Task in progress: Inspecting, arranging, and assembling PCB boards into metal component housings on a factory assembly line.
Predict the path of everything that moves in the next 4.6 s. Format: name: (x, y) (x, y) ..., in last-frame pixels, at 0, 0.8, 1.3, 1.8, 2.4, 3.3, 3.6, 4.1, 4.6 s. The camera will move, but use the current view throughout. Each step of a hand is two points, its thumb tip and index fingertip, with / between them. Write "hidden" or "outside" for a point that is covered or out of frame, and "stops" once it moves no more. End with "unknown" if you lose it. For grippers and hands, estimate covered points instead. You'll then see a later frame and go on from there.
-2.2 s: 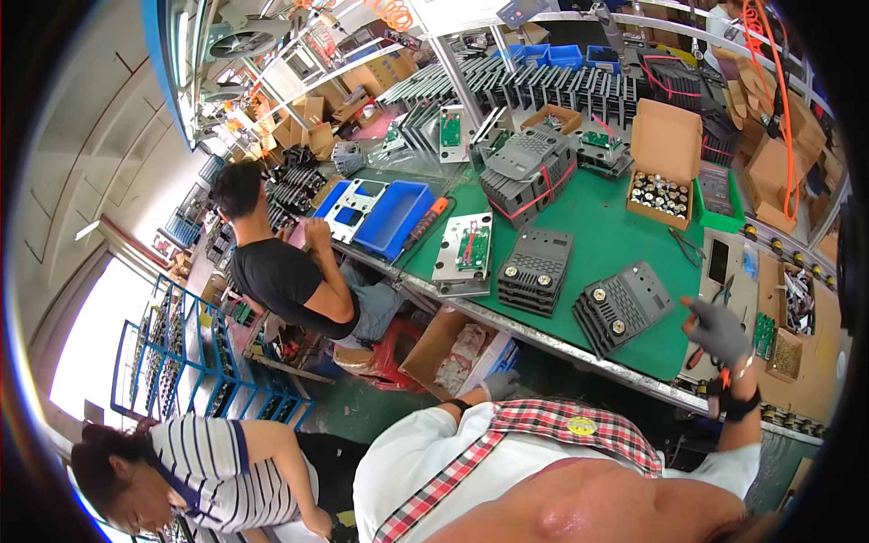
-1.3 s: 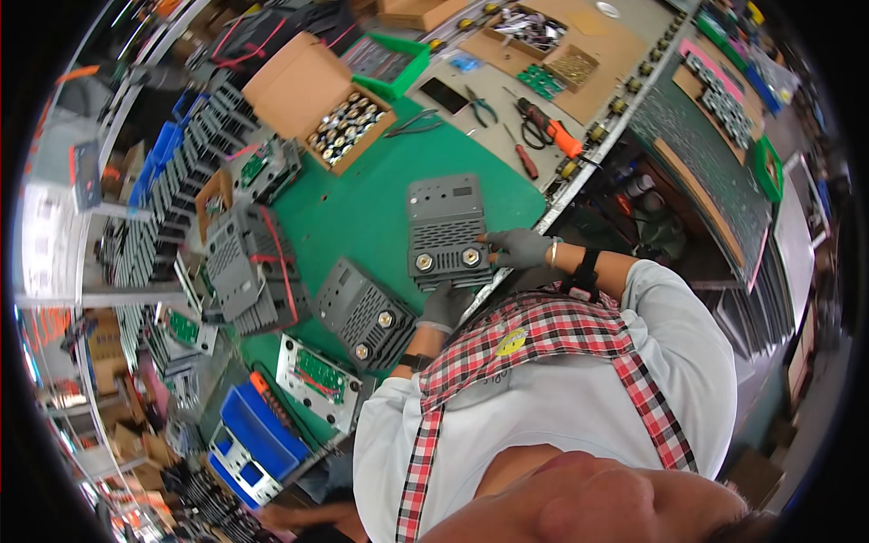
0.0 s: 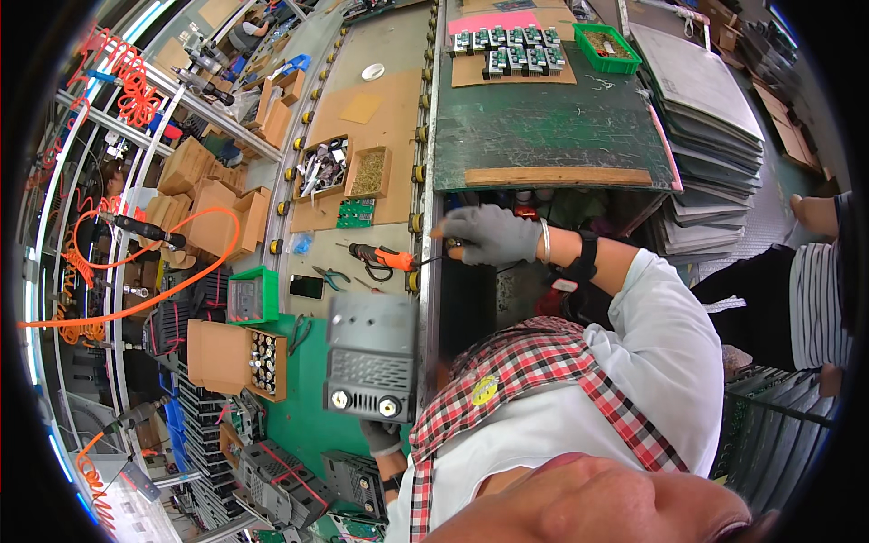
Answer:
gray vented metal panel: (372, 353) (455, 245) (459, 227) (595, 158) (589, 138) (583, 142) stops
gray vented metal panel: hidden hidden hidden (464, 180) (528, 156) (525, 159) (526, 156) (477, 142) (470, 166)
left hand: (368, 397)/(376, 383) (420, 256)/(442, 254) (413, 232)/(437, 233) (427, 158)/(439, 150) (519, 134)/(527, 130) (497, 167)/(491, 175) (499, 167)/(490, 170) (446, 150)/(440, 154) (440, 173)/(436, 176)
right hand: (457, 253)/(443, 234) (467, 222)/(474, 213) (469, 208)/(463, 190) (633, 171)/(633, 165) (611, 159)/(614, 157) (613, 173)/(613, 163) (614, 174)/(615, 162) (617, 170)/(615, 157) (617, 168)/(620, 164)

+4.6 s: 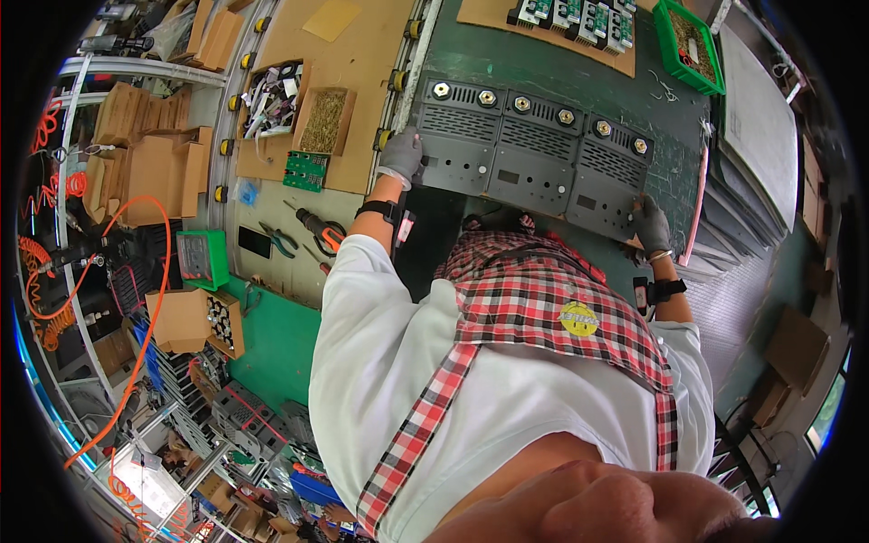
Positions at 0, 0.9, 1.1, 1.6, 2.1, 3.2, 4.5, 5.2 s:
gray vented metal panel: (610, 176) (663, 208) (645, 202) (660, 203) stops
gray vented metal panel: hidden hidden hidden hidden hidden (308, 449) (333, 413) (466, 349)
left hand: (415, 135)/(410, 134) (482, 164)/(468, 166) (480, 163)/(465, 162) (478, 167)/(463, 163) (480, 169)/(467, 165) (371, 373)/(363, 374) (336, 415)/(328, 398) (384, 270)/(410, 263)
right hand: (636, 202)/(640, 196) (686, 237)/(688, 230) (670, 227)/(672, 220) (630, 205)/(638, 193) (624, 207)/(631, 191) (539, 232)/(526, 225) (337, 371)/(319, 358) (483, 317)/(485, 286)

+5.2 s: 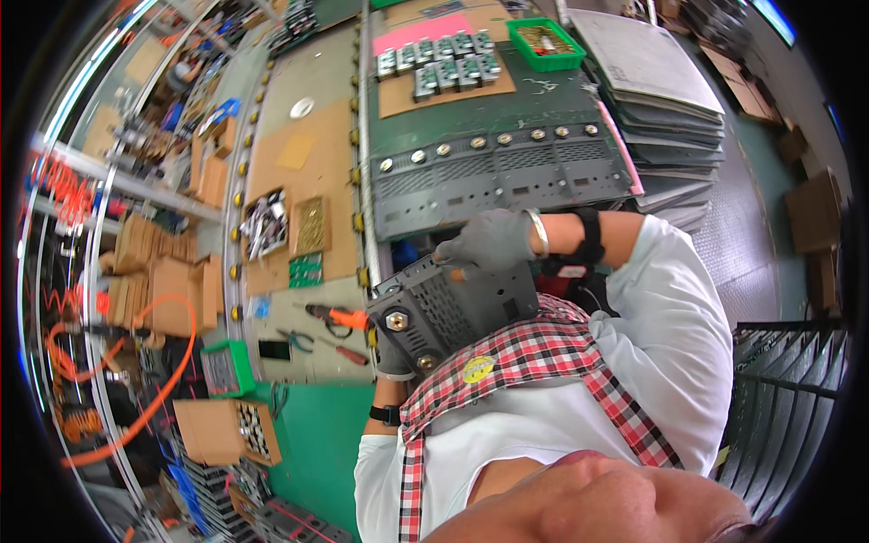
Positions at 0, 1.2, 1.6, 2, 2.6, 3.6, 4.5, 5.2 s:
gray vented metal panel: (455, 310) (518, 116) (516, 119) (515, 115) (581, 121) (563, 110) stops
gray vented metal panel: hidden (459, 143) (461, 136) (456, 133) (385, 153) (401, 141) stops
left hand: (383, 309)/(404, 299) (449, 107)/(454, 107) (437, 110)/(426, 105) (429, 145)/(423, 154) (355, 168)/(352, 172) (384, 182)/(379, 187) (442, 221)/(435, 226) (403, 253)/(402, 256)
right hand: (457, 276)/(452, 259) (549, 119)/(553, 127) (547, 126)/(551, 129) (550, 118)/(555, 120) (609, 121)/(612, 121) (571, 144)/(575, 144) (572, 203)/(575, 190) (627, 216)/(628, 220)

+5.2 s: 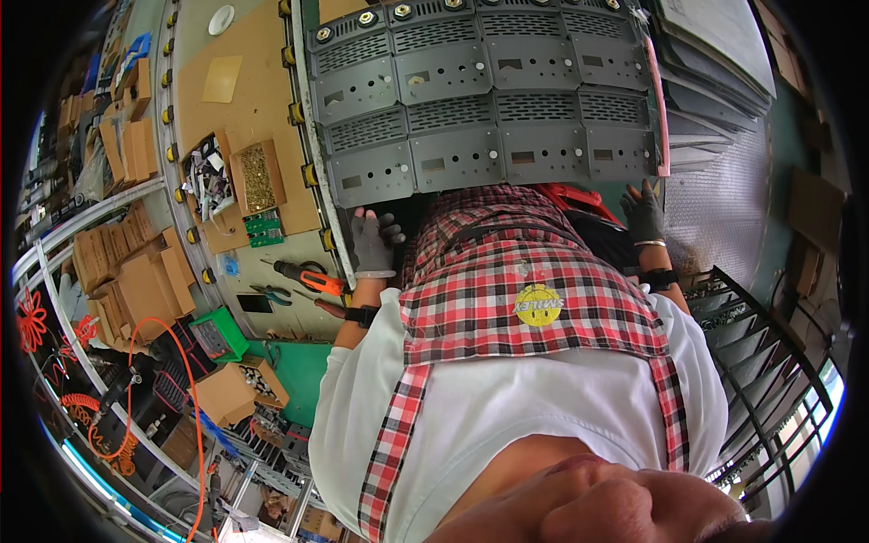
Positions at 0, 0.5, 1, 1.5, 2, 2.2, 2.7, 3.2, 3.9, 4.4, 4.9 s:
gray vented metal panel: (608, 43) (608, 43) (608, 43) (608, 43) (608, 43) (608, 43) (608, 43) (603, 40) (605, 36) (597, 29) (597, 29)
left hand: (370, 213)/(369, 209) (382, 197)/(377, 188) (383, 195)/(373, 185) (419, 176)/(403, 180) (417, 179)/(406, 178) (416, 178)/(406, 177) (418, 180)/(405, 181) (405, 98)/(388, 102) (404, 97)/(394, 100) (328, 35)/(321, 40) (339, 27)/(320, 34)
right hand: (643, 185)/(642, 184) (626, 176)/(624, 172) (619, 170)/(622, 167) (592, 166)/(599, 163) (586, 166)/(593, 166) (585, 172)/(591, 168) (589, 165)/(594, 165) (582, 74)/(591, 68) (583, 69)/(589, 68) outside outside

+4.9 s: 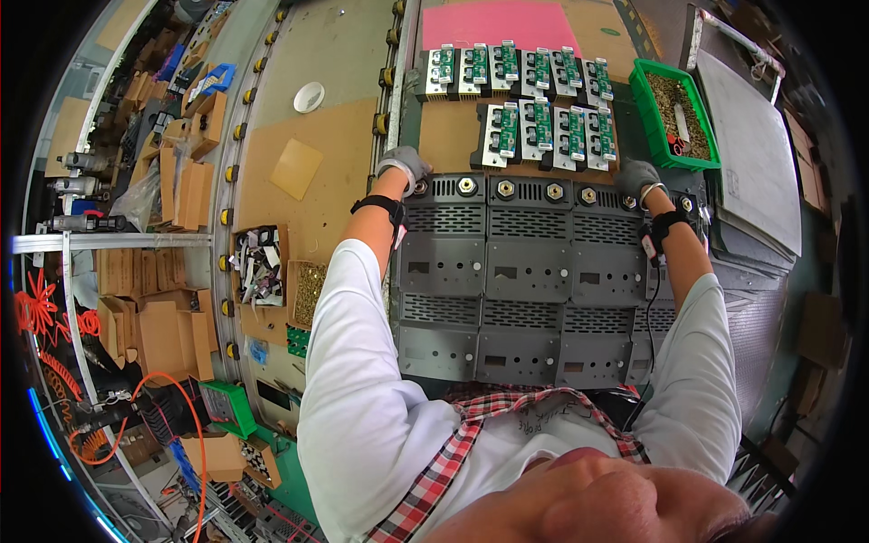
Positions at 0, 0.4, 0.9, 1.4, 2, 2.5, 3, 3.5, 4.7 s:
gray vented metal panel: (661, 258) (661, 258) (661, 258) (661, 258) (669, 243) (669, 239) (667, 243) (689, 271) (689, 271)
gray vented metal panel: (528, 239) (528, 239) (528, 239) (528, 239) (528, 239) (605, 238) (604, 238) (635, 261) (635, 261)
gray vented metal panel: (443, 233) (443, 233) (443, 233) (443, 233) (442, 225) (445, 218) (444, 219) (464, 233) (464, 233)
gray vented metal panel: (526, 237) (526, 237) (526, 237) (526, 237) (526, 237) (529, 231) (526, 227) (554, 243) (554, 243)
cardboard sheet with heatsink modules: (516, 129) (516, 120) (517, 119) (522, 114) (553, 128) stops
left hand: (430, 169)/(408, 167) (428, 166)/(411, 165) (428, 166)/(409, 164) (426, 151)/(412, 152) (483, 250)/(468, 253) (479, 242)/(468, 241) (482, 236)/(465, 237) (535, 406)/(530, 393) (602, 528)/(602, 522)
right hand: (614, 169)/(625, 171) (602, 147)/(603, 141) (619, 179)/(623, 175) (627, 156)/(630, 152) (640, 253)/(645, 242) (640, 240)/(644, 235) (637, 240)/(642, 235) (694, 382)/(693, 378) outside

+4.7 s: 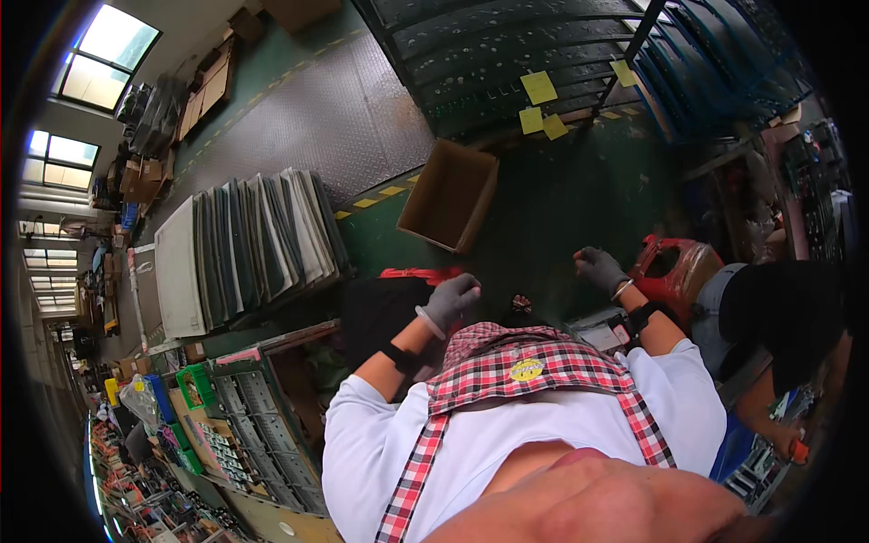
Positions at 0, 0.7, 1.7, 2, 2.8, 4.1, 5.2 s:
green circuit board panel: hidden hidden hidden hidden (446, 146) (641, 397) (566, 496)
green circuit board panel: hidden hidden hidden hidden (532, 118) (567, 471) (498, 527)
left hand: (475, 291)/(475, 288) (459, 132)/(461, 124) (428, 154)/(419, 158) (435, 135)/(429, 135) (431, 154)/(438, 152) (664, 377)/(660, 387) (584, 494)/(583, 498)
right hand: (577, 261)/(574, 255) (565, 153)/(568, 155) (512, 111)/(516, 111) (507, 113)/(510, 111) (552, 127)/(554, 126) (537, 502)/(546, 495) outside/(506, 538)

